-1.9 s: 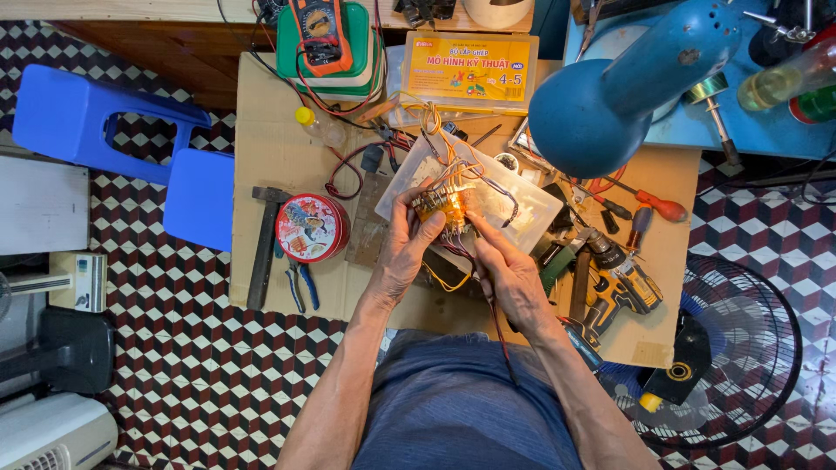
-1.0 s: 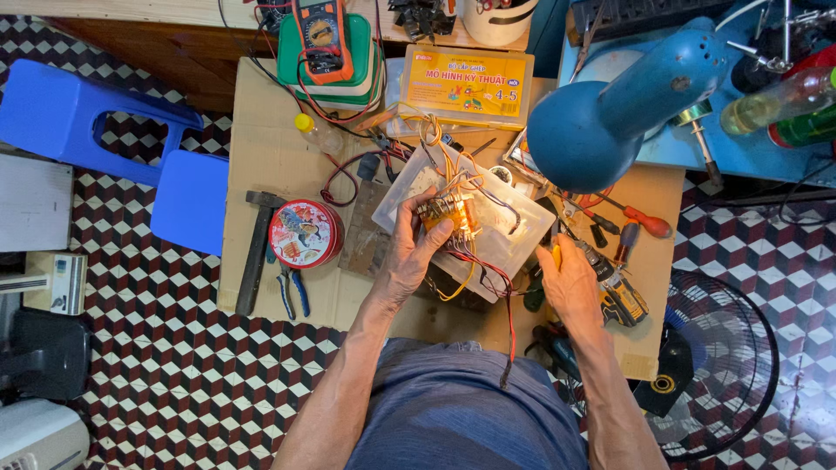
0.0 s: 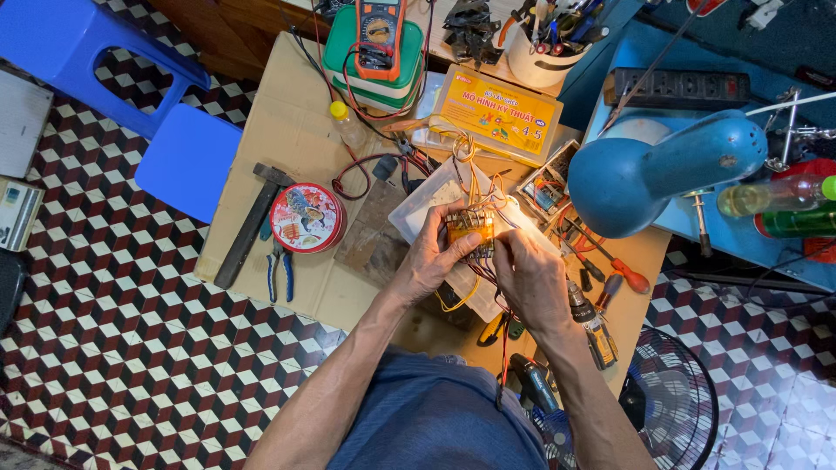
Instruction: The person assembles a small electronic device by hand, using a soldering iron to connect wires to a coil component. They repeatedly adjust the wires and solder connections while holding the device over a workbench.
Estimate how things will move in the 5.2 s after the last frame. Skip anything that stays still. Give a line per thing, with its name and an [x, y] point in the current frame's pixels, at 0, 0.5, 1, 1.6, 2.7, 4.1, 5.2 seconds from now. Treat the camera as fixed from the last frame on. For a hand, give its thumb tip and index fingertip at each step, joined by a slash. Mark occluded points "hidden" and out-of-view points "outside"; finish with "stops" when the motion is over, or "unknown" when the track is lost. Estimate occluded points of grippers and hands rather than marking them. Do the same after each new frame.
copper coil transformer with wires: [469, 230] [467, 233] [475, 233] [508, 207] [501, 219] [497, 242] [520, 255]
left hand: [475, 237]/[464, 207] [472, 240]/[465, 210] [475, 242]/[469, 210] [517, 219]/[490, 189] [504, 227]/[501, 208] [491, 234]/[496, 223] [504, 236]/[492, 242]
right hand: [498, 246]/[503, 244] [501, 240]/[502, 245] [505, 237]/[501, 235] [542, 240]/[548, 241] [531, 240]/[535, 239] [536, 292]/[539, 286] [517, 292]/[536, 284]

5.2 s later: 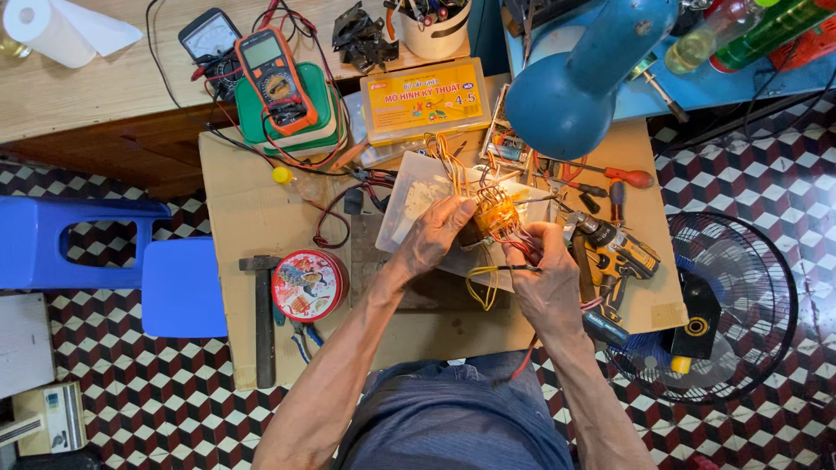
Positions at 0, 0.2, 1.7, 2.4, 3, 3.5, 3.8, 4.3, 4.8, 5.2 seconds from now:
dark green-handled knife: hidden hidden [574, 242] [537, 271] [529, 266] [532, 270] [532, 270] [532, 271] stops
left hand: [468, 204]/[467, 214] [480, 199]/[476, 212] [497, 252]/[462, 206] [494, 244]/[487, 196] stops
right hand: [508, 247]/[522, 231] [519, 239]/[525, 220] [572, 258]/[580, 255] [540, 239]/[520, 241] [524, 231]/[513, 212] [522, 233]/[508, 214] [524, 234]/[506, 224] [523, 237]/[507, 228] [525, 244]/[511, 232] [525, 249]/[514, 234]

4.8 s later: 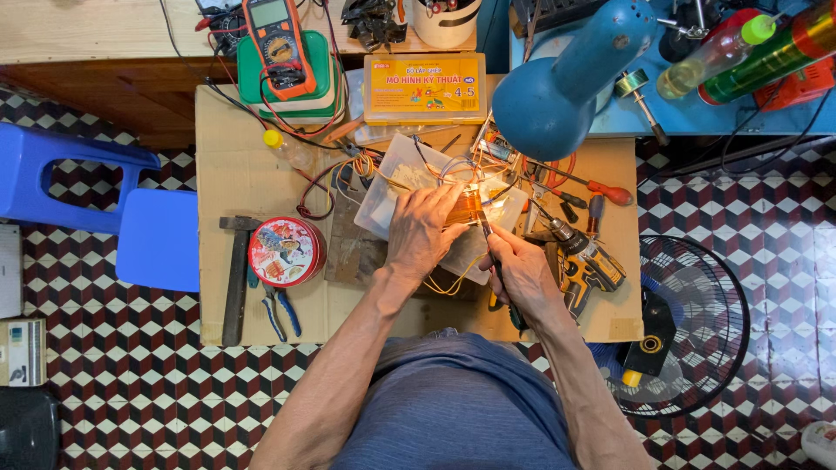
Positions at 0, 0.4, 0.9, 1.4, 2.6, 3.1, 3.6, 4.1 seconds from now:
dark green-handled knife: [499, 270] [500, 273] [533, 276] hidden hidden hidden hidden hidden
left hand: [465, 231]/[460, 181] [464, 230]/[460, 181] [467, 228]/[461, 181] [461, 208]/[457, 189] stops
right hand: [493, 236]/[483, 225] [493, 241]/[486, 227] [531, 251]/[525, 237] [485, 203]/[484, 197] [484, 202]/[483, 196] [476, 206]/[476, 201] [474, 206]/[476, 203] [477, 214]/[479, 209]

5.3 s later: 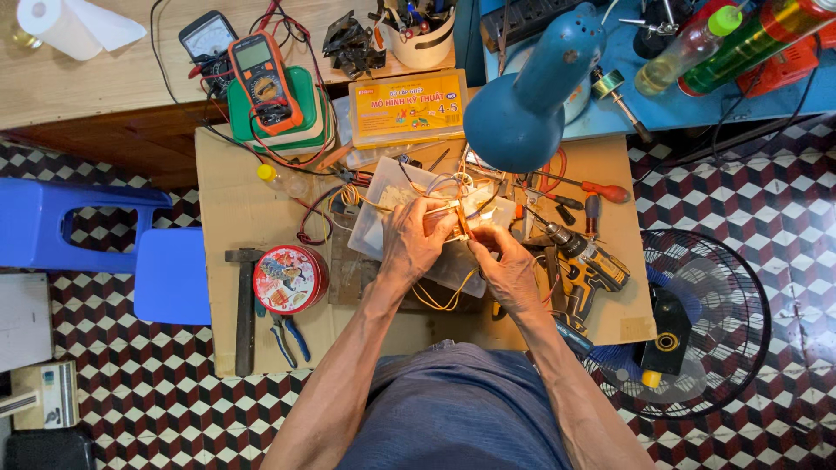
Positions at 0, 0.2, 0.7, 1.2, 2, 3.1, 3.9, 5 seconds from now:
copper coil transformer with wires: [452, 221] [453, 214] [438, 214] [433, 215] [440, 218] [447, 215] [445, 226] [445, 223]
left hand: [452, 217]/[440, 204] [431, 203]/[430, 205] [406, 207]/[413, 208] [426, 218]/[424, 203] [419, 211]/[428, 198] [424, 206]/[433, 200] [435, 219]/[435, 217] [432, 216]/[435, 199]
right hand: [470, 245]/[472, 230] [474, 240]/[479, 234] [454, 240]/[462, 230] [448, 259]/[452, 251] [465, 240]/[455, 230] [462, 208]/[468, 202] [497, 222]/[489, 223] [464, 243]/[477, 234]

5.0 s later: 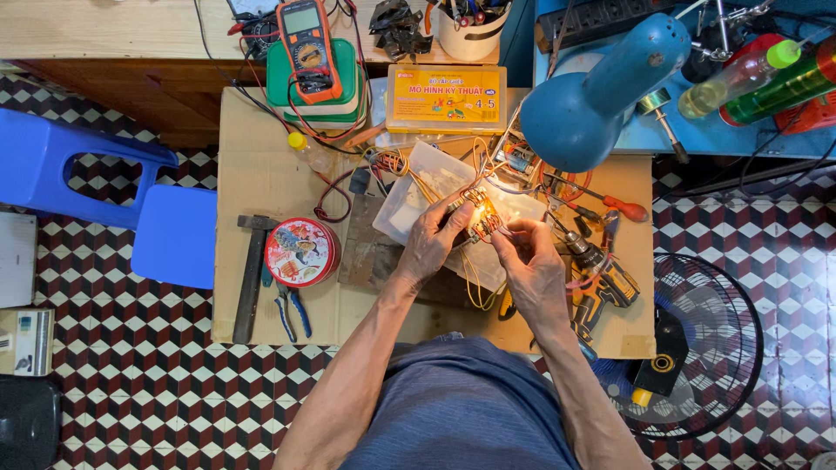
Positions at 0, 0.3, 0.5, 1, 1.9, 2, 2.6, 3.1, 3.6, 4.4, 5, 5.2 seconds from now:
left hand: [469, 206]/[469, 189] [471, 204]/[472, 188] [472, 204]/[475, 186] [472, 204]/[474, 185] [465, 203]/[473, 185] [466, 202]/[473, 184] [468, 204]/[475, 189] [466, 204]/[474, 189] [464, 204]/[473, 190] [482, 234]/[472, 200] [477, 226]/[477, 197] [472, 225]/[476, 201]
right hand: [496, 238]/[509, 231] [487, 248]/[495, 236] [482, 250]/[489, 244] [480, 250]/[481, 248] [494, 236]/[498, 222] [486, 232]/[487, 215] [485, 223]/[489, 229] [501, 216]/[498, 213] [475, 264]/[481, 253] [524, 337]/[524, 338] [548, 338]/[551, 322] [599, 315]/[598, 302]

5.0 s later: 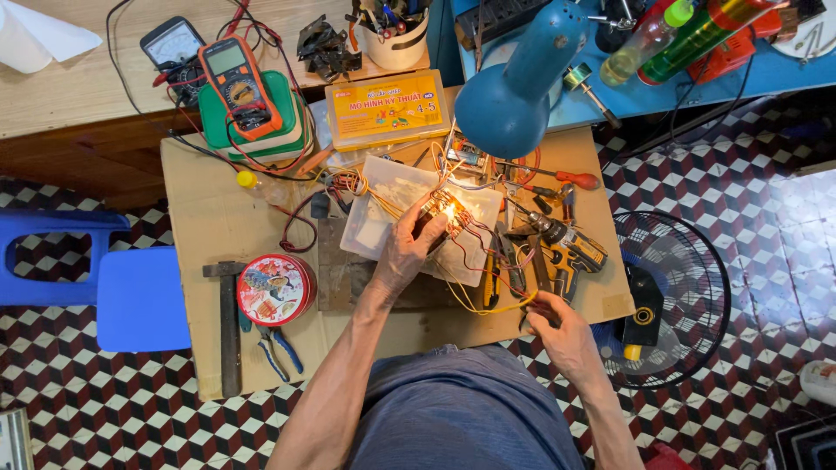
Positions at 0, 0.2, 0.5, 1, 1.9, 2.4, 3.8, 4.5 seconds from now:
copper coil transformer with wires: [444, 215] [443, 217] [442, 220] [437, 212] [435, 205] [435, 208] [443, 210] [430, 206]
left hand: [444, 216]/[438, 190] [438, 216]/[438, 194] [425, 225]/[432, 198] [422, 220]/[422, 193] [412, 190]/[419, 198] [406, 197]/[409, 198] [428, 186]/[439, 181] [336, 165]/[317, 130]
right hand: [534, 306]/[534, 291] [573, 272]/[569, 261] [468, 221]/[465, 224] [459, 217]/[453, 208] [458, 208]/[453, 202] [459, 209]/[454, 201] [456, 215]/[451, 210] [451, 213]/[445, 206]

